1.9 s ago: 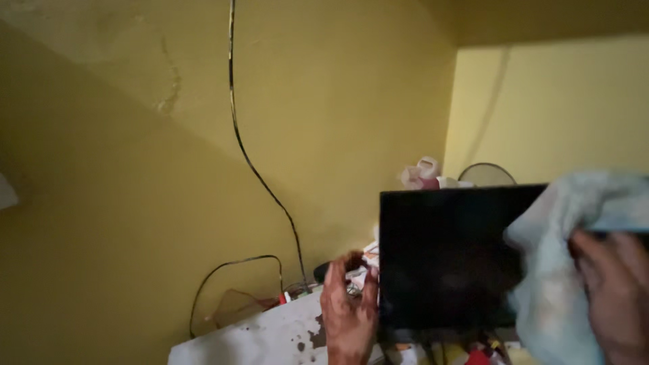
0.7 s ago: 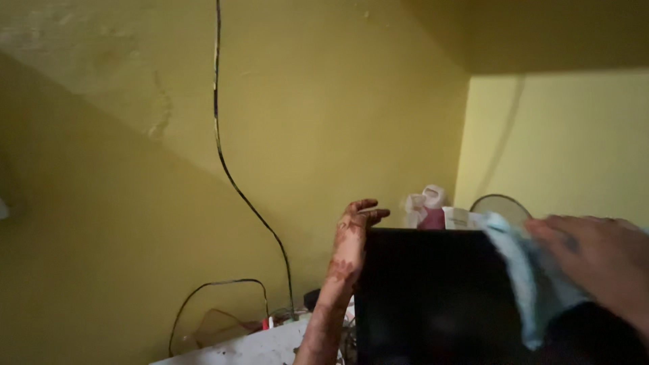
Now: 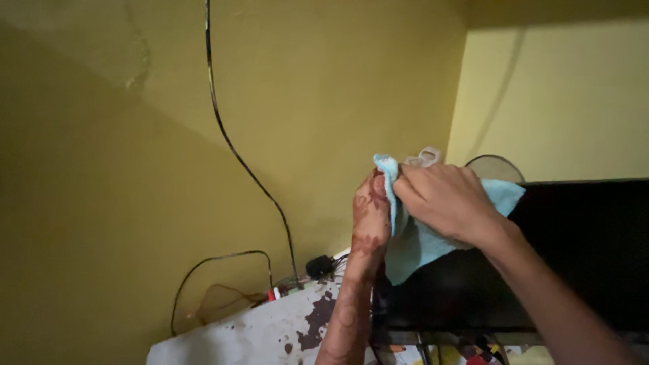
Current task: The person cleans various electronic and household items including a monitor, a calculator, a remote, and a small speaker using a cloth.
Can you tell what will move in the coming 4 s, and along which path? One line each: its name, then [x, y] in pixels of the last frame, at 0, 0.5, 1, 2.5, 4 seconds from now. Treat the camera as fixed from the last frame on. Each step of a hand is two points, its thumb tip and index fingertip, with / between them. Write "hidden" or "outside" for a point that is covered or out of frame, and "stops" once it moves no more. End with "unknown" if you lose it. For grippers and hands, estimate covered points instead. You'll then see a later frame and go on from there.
light blue cloth: [426, 231] [377, 218] [324, 236] [382, 207] [381, 270]
left hand: [379, 174]/[394, 168] [311, 187]/[315, 186] [255, 212]/[255, 222] [380, 213]/[357, 198] [377, 256]/[356, 238]
right hand: [403, 179]/[415, 187] [439, 167]/[427, 173] [447, 168]/[447, 184] [445, 157]/[457, 180] [450, 156]/[460, 181]

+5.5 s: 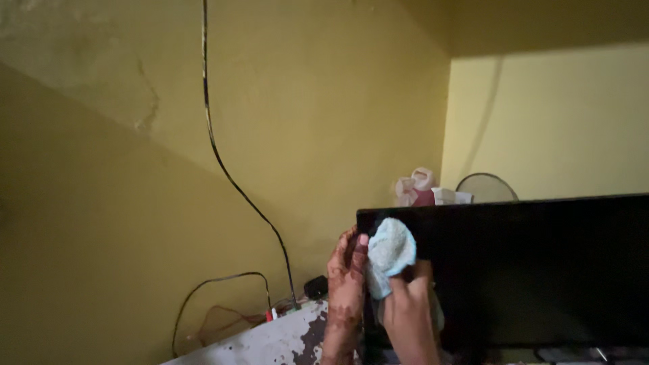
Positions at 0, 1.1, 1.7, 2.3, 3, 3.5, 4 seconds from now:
light blue cloth: [391, 259] [524, 245] [554, 240] [602, 231] outside outside outside
left hand: [363, 239]/[360, 227] [375, 225]/[349, 204] [390, 208]/[384, 209] [426, 209]/[414, 210] [432, 209]/[418, 209] [433, 213]/[420, 213] [446, 208]/[435, 212]
right hand: [390, 292]/[388, 260] [503, 262]/[516, 258] [470, 238]/[469, 194] [515, 204]/[530, 173] [638, 196]/[640, 176] [634, 208]/[635, 191] [556, 203]/[558, 186]

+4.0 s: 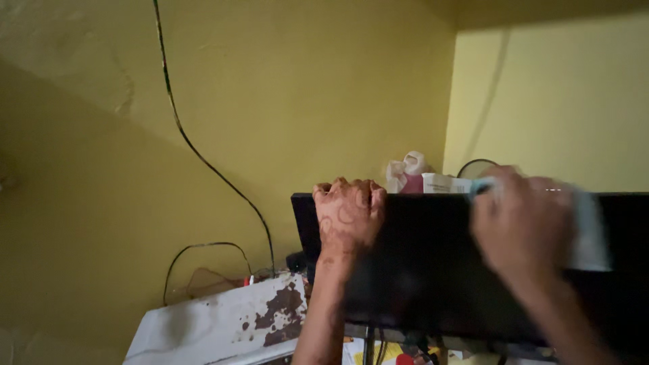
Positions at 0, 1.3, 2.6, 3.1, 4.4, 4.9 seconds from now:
light blue cloth: [573, 223] [532, 222] [642, 200] [474, 226] [464, 231] [470, 221]
right hand: [486, 193]/[492, 177] [451, 191]/[457, 182] [616, 199]/[637, 180] [485, 185]/[486, 182] [430, 201]/[457, 208] [466, 244]/[477, 184]

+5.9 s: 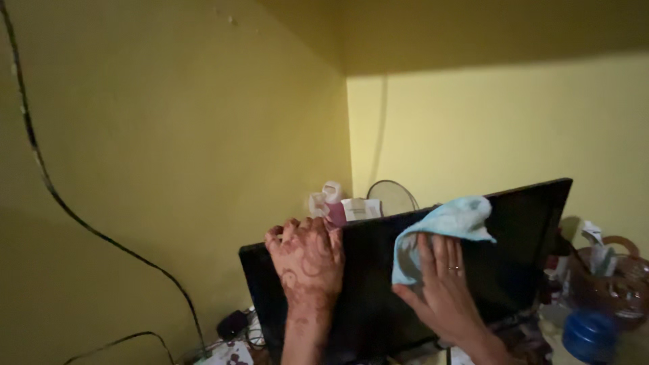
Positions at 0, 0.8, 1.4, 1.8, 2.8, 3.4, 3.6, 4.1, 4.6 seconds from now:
light blue cloth: [441, 228] [509, 257] [500, 231] [478, 219] [513, 217] [502, 268] [496, 247] [482, 250] [513, 232]
left hand: [337, 230]/[323, 228] [345, 249]/[333, 231] [443, 204]/[419, 225] [447, 209]/[431, 224] [441, 208]/[429, 221] [442, 206]/[424, 225] stops
right hand: [396, 283]/[431, 231] [492, 248]/[526, 229] [478, 229]/[501, 213] [452, 215]/[450, 197] [502, 210]/[521, 176] [531, 239]/[561, 235] [498, 229]/[528, 214] [455, 266]/[472, 234] [511, 220]/[543, 196]

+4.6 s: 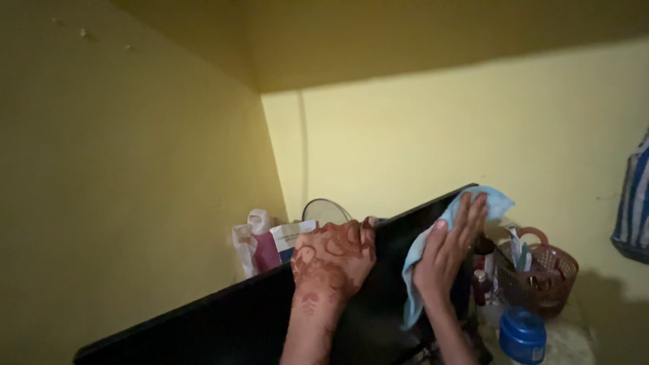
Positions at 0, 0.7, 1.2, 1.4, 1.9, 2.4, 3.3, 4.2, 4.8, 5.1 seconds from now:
light blue cloth: [446, 233] [443, 228] [444, 214] [455, 244] [443, 276] [412, 213] [437, 222] [437, 223] [391, 260] [375, 251]
left hand: [371, 222]/[358, 244] [380, 216]/[357, 239] [380, 220]/[356, 240] [384, 218]/[357, 238] [380, 221]/[353, 243] [376, 224]/[359, 236] [382, 220]/[360, 237] [383, 218]/[356, 230] [376, 221]/[361, 228] [350, 193]/[348, 214]
right hand: [442, 221]/[468, 193] [437, 213]/[469, 184] [444, 204]/[465, 168] [458, 232]/[483, 203] [474, 249]/[491, 249] [411, 205]/[448, 183] [437, 209]/[465, 180] [440, 190]/[443, 177] [383, 230]/[379, 218] [393, 217]/[383, 194]

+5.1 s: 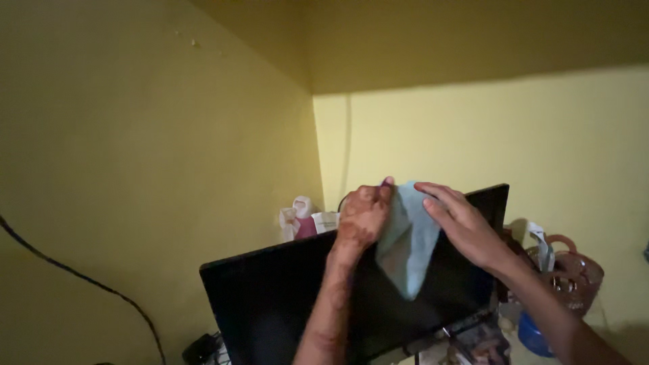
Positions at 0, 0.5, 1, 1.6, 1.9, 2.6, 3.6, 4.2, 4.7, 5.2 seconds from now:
light blue cloth: [408, 235] [393, 280] [313, 293] [267, 291] [271, 287] [286, 291] [258, 291] [274, 278] [277, 284] [279, 288]
left hand: [390, 184]/[386, 204] [379, 212]/[379, 207] [288, 254]/[297, 233] [258, 233]/[224, 212] [249, 222]/[237, 232] [304, 266]/[283, 246] [276, 232]/[265, 249] [307, 229]/[301, 225] [323, 264]/[306, 229] [324, 273]/[296, 238]
right hand: [426, 206]/[418, 188] [416, 230]/[414, 220] [374, 223]/[367, 224] [338, 223]/[345, 231] [339, 221]/[345, 227] [344, 221]/[349, 228] stops

